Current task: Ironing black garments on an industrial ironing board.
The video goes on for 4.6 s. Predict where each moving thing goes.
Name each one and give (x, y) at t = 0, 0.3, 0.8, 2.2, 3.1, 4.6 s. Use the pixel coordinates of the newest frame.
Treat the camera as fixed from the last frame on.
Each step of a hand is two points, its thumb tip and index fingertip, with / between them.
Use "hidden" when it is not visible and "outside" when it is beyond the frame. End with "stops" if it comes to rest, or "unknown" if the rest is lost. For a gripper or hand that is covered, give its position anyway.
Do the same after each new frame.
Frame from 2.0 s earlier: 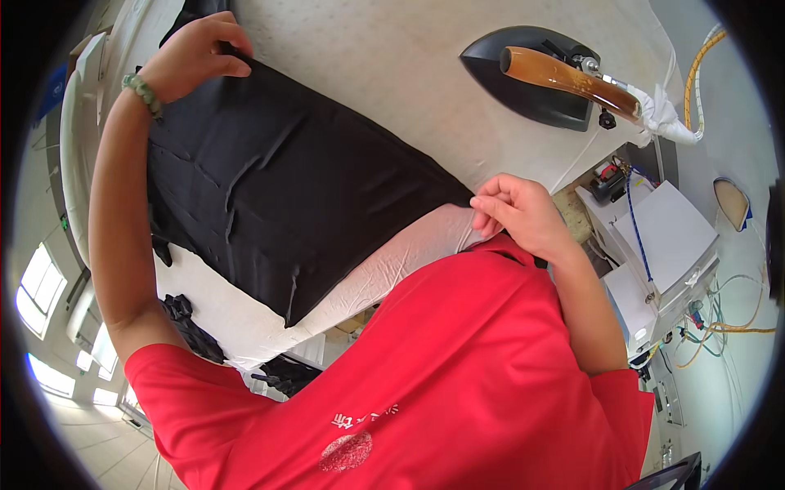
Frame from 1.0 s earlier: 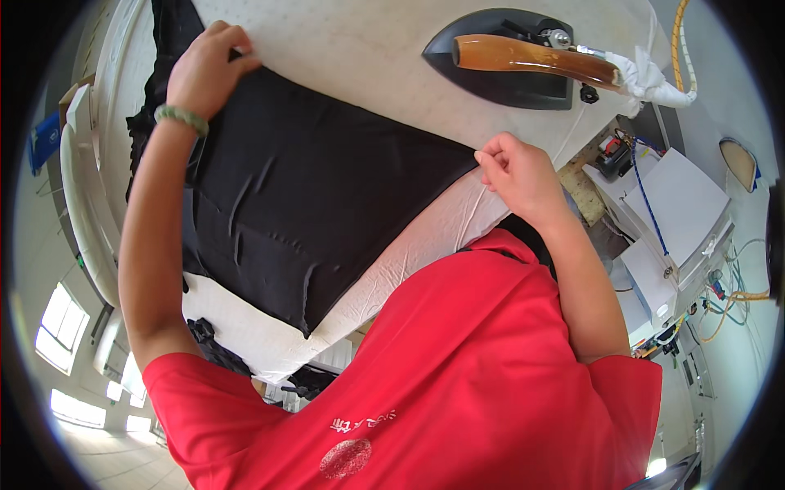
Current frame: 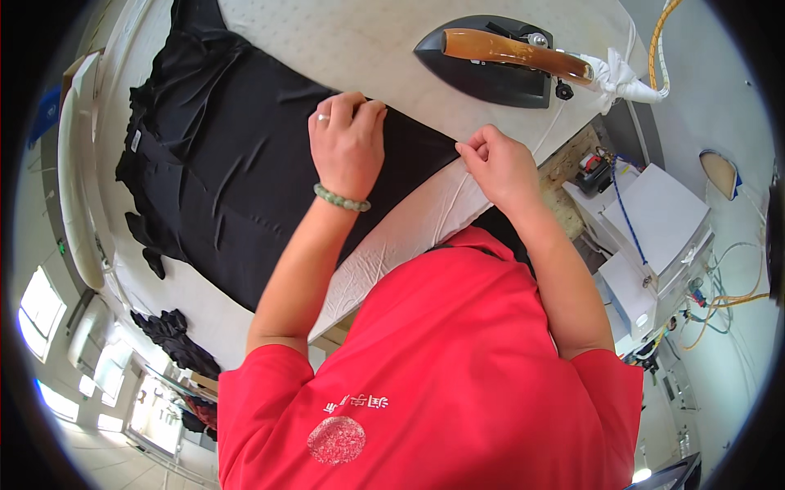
black long-sleeved blouse: (239, 165) (240, 183) (247, 186) (247, 153) stops
steam iron with wooden handle: (494, 60) (494, 60) (481, 132) (340, 44) (307, 31) (344, 109)
left hand: (386, 114)/(377, 101) (439, 137)/(397, 99) (290, 81)/(292, 57) (249, 31)/(243, 20) (318, 75)/(245, 29) (290, 317)/(278, 319)
right hand: (466, 149)/(477, 151) (471, 121)/(483, 104) (501, 147)/(500, 97) (338, 33)/(354, 8) (317, 25)/(304, 3) (330, 102)/(338, 73)

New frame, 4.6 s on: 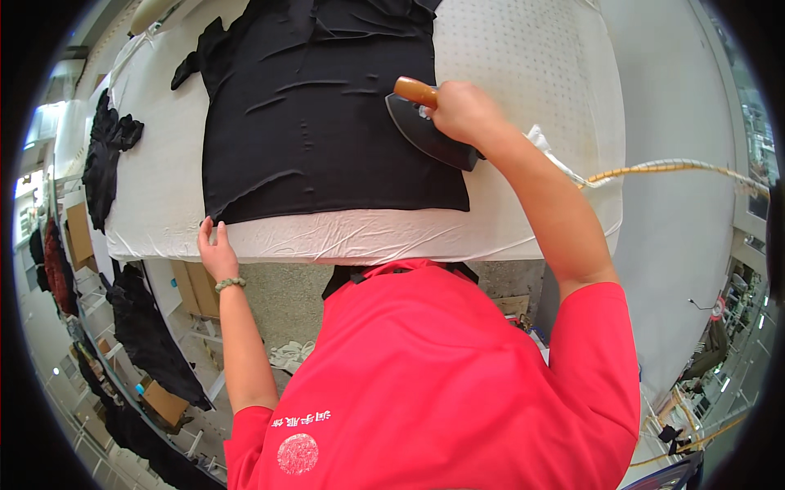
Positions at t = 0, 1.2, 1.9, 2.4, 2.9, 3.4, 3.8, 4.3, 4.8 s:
black long-sleeved blouse: (325, 92) (337, 97) (342, 90) (380, 67) (380, 67) (380, 67) (337, 53) (330, 55) (358, 59)
steam iron with wooden handle: (432, 125) (530, 135) stops
left hand: (219, 223)/(207, 217) (237, 221)/(233, 221) (238, 227)/(238, 228) (304, 98)/(318, 94) (244, 104)/(245, 108) (223, 211)/(222, 201) (267, 208)/(257, 203) (271, 219)/(259, 216) (263, 221)/(263, 221)
right hand: (433, 113)/(449, 106) (528, 168)/(532, 186) (341, 228)/(343, 221) (265, 207)/(266, 211) (272, 241)/(274, 239) (293, 178)/(298, 171) (305, 139)/(307, 131) (280, 143)/(276, 131) (283, 147)/(279, 136)

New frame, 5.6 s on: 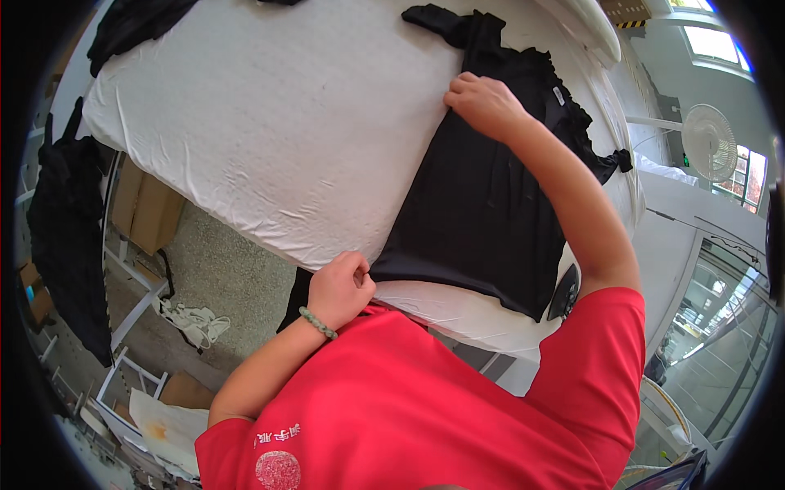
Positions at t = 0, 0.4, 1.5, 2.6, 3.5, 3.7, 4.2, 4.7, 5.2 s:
black long-sleeved blouse: (491, 190) (497, 186) (488, 197) (481, 192) (494, 199) (500, 204) (500, 200) (501, 158) (491, 176)
steam iron with wooden handle: (565, 293) (565, 293) (565, 293) (565, 293) (565, 293) (569, 291) (573, 290) (451, 206) (466, 129)
left hand: (366, 277)/(363, 272) (363, 270)/(363, 266) (359, 248)/(348, 241) (364, 258)/(351, 261) (362, 252)/(350, 256) (362, 252)/(349, 257) (335, 232)/(326, 222) (446, 90)/(437, 81) (389, 209)/(376, 211)
right hand: (462, 104)/(455, 102) (460, 82)/(457, 83) (484, 295)/(485, 285) (498, 233)/(525, 211) (514, 262)/(533, 245) (571, 286)/(596, 287) (579, 288)/(581, 295) (463, 209)/(480, 195) (478, 117)/(490, 120)

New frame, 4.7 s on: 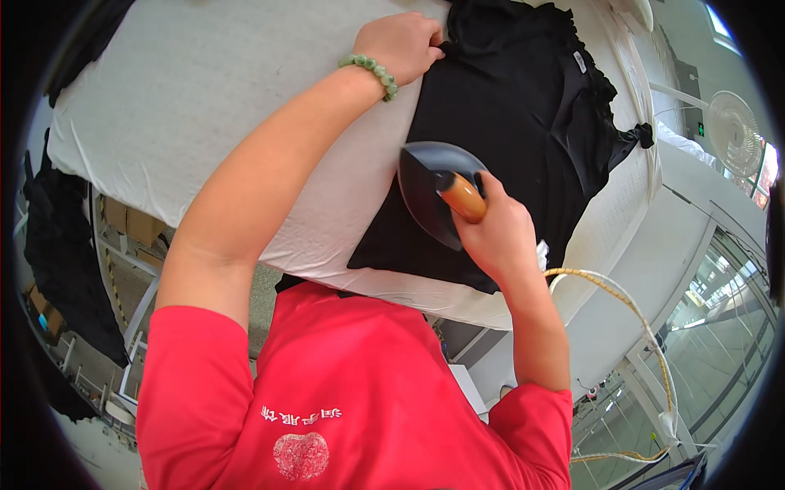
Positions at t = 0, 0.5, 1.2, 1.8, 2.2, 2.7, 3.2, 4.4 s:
black long-sleeved blouse: (509, 135) (496, 164) (486, 157) (499, 177) (506, 195) (501, 196) (496, 153) (522, 318)
steam iron with wooden handle: (448, 194) (465, 102) (409, 227) (470, 255) (411, 228) (479, 282) (575, 277) (583, 299)
left hand: (439, 53)/(428, 43) (372, 206)/(359, 206) (353, 269)/(349, 275) (364, 243)/(353, 235) (362, 276)/(355, 272) (361, 273)/(353, 250) (349, 191)/(330, 196) (292, 431)/(284, 416)
right hand: (460, 202)/(482, 183) (480, 90)/(496, 91) (424, 243)/(435, 216) (475, 268)/(495, 243) (436, 227)/(450, 213) (497, 284)/(508, 267) (590, 271)/(604, 273) (571, 361)/(569, 352)

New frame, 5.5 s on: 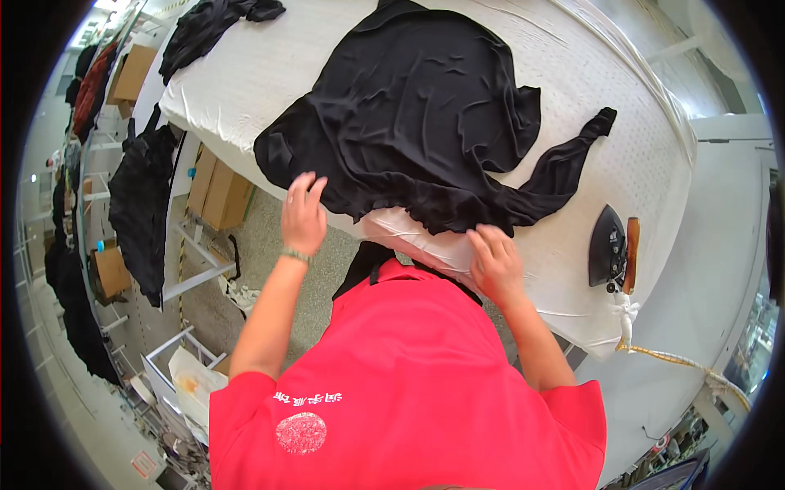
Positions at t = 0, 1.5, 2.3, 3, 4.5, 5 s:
black long-sleeved blouse: (411, 122) (131, 277) (123, 255) (119, 250) (148, 212) (143, 213)
left hand: (314, 204)/(320, 182) (131, 346)/(129, 344) (131, 330)/(123, 322) (117, 307)/(115, 307) (122, 215)/(125, 217) (151, 268)/(148, 261)
right hand: (484, 253)/(484, 236) (90, 195)/(83, 194) (96, 183)/(92, 189) (99, 172)/(98, 172) (163, 217)/(160, 207) (164, 217)/(160, 209)

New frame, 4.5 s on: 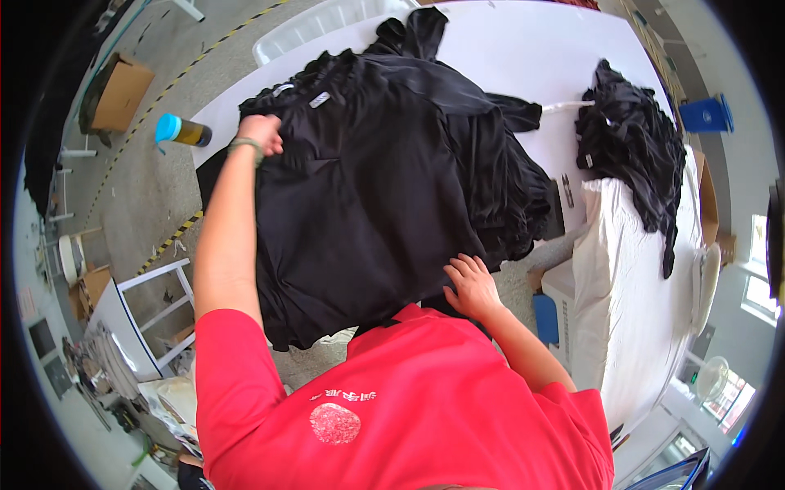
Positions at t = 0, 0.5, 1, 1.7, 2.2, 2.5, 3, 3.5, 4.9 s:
black long-sleeved blouse: (362, 196) (361, 198) (358, 206) (361, 219) (357, 193) stops
black long-sleeved blouse: (633, 141) (633, 141) (633, 141) (633, 141) (633, 141) (633, 141) (633, 141) (650, 158) (635, 230)
left hand: (275, 124)/(278, 134) (320, 302)/(320, 287) (331, 316)/(328, 305) (297, 327)/(296, 326) (360, 344)/(360, 351) (416, 349)/(412, 350) (569, 234)/(564, 231) (663, 213)/(683, 201) (646, 291)/(654, 279)
right hand: (450, 288)/(450, 265) (448, 286)/(444, 263) (451, 280)/(449, 258) (465, 285)/(467, 272) (513, 328)/(516, 321) (527, 344)/(529, 344) (537, 386)/(534, 385) (502, 385)/(496, 386) (617, 395)/(612, 391)

